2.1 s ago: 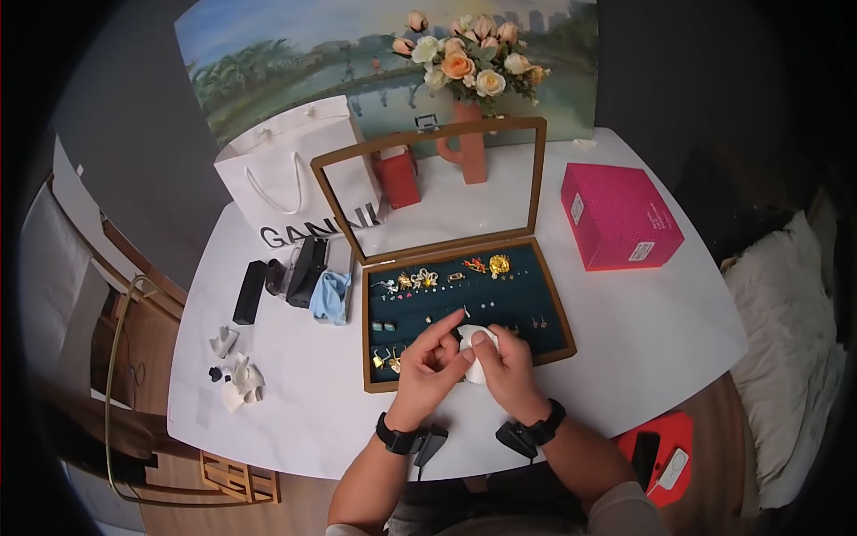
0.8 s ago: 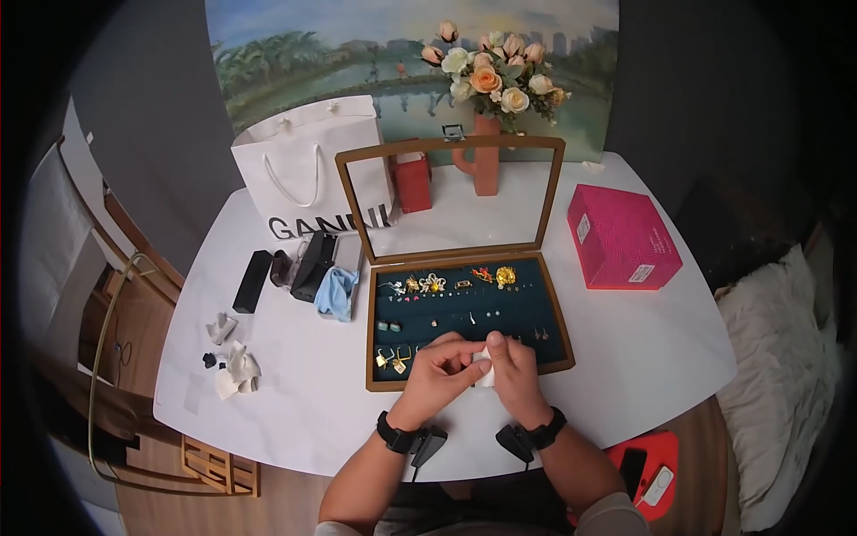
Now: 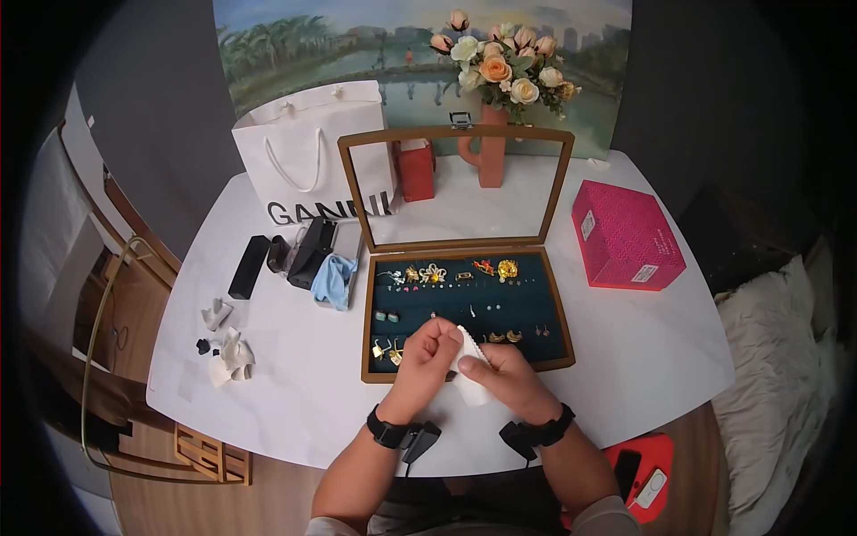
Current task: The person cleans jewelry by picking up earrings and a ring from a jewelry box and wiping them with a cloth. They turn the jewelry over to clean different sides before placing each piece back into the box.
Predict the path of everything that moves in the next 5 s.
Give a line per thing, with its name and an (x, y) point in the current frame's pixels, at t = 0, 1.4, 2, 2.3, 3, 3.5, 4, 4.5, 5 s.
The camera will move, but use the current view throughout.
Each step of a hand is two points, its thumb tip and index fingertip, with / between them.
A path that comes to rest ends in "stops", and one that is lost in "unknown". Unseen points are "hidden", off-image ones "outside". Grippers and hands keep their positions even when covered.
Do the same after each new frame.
white polishing cloth: (470, 367) (503, 331) (507, 334) (504, 340) (490, 346) stops
gold hoop earring: hidden (471, 351) (487, 323) (491, 331) (482, 337) stops
left hand: (457, 335)/(460, 342) (472, 359)/(464, 349) (480, 326)/(478, 334) (485, 337)/(484, 347) (483, 344)/(484, 350) (481, 342)/(478, 346) stops
right hand: (466, 358)/(467, 376) (508, 320)/(499, 326) (510, 327)/(502, 334) (499, 333)/(497, 338) (493, 338)/(490, 341) stops

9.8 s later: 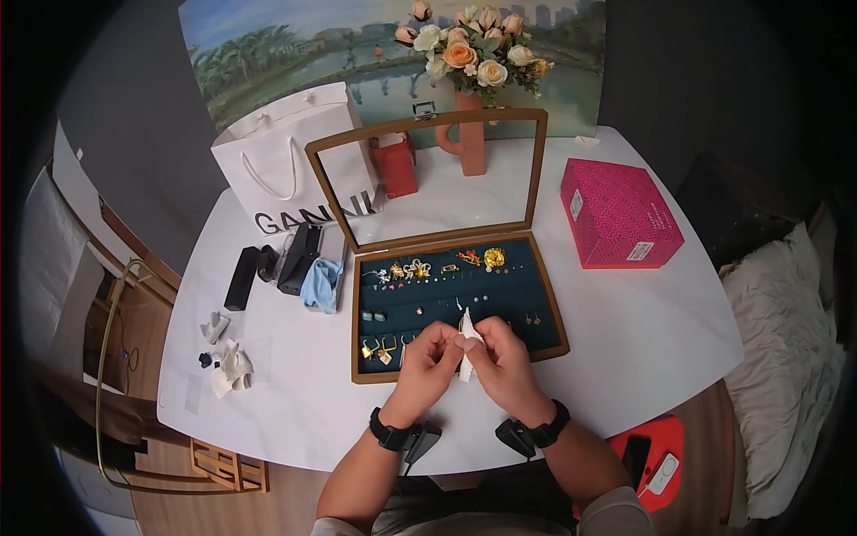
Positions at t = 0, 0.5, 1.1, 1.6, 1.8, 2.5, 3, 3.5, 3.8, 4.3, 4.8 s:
gold hoop earring: (461, 331) (460, 333) hidden hidden hidden hidden (451, 327) (466, 350) (469, 354) (450, 324) (451, 330)
left hand: (461, 343)/(462, 346) (459, 336)/(461, 341) (461, 337)/(462, 335) (468, 355)/(468, 342) (469, 356)/(470, 342) (459, 343)/(462, 346) (441, 328)/(450, 341) (461, 344)/(469, 356) (467, 350)/(468, 350) (446, 334)/(449, 343) (450, 338)/(456, 350)
right hand: (465, 340)/(471, 341) (471, 339)/(471, 339) (473, 338)/(472, 341) (472, 334)/(475, 338) (477, 330)/(481, 343) (471, 337)/(475, 343) (469, 338)/(475, 344) (488, 321)/(490, 331) (488, 321)/(492, 329) (463, 341)/(471, 339) (474, 327)/(473, 332)

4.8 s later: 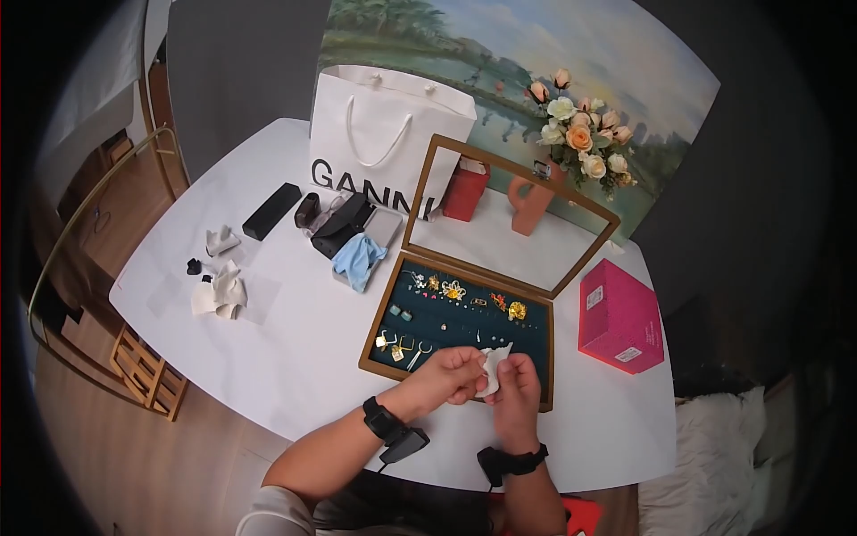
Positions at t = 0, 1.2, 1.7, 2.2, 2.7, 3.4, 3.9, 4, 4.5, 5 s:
left hand: (483, 361)/(483, 374) (493, 370)/(491, 375) (490, 370)/(491, 369) (480, 380)/(486, 373) (487, 379)/(483, 378) (486, 363)/(486, 378) (485, 368)/(483, 375) (487, 371)/(485, 379) (493, 377)/(490, 383) (493, 376)/(489, 387)

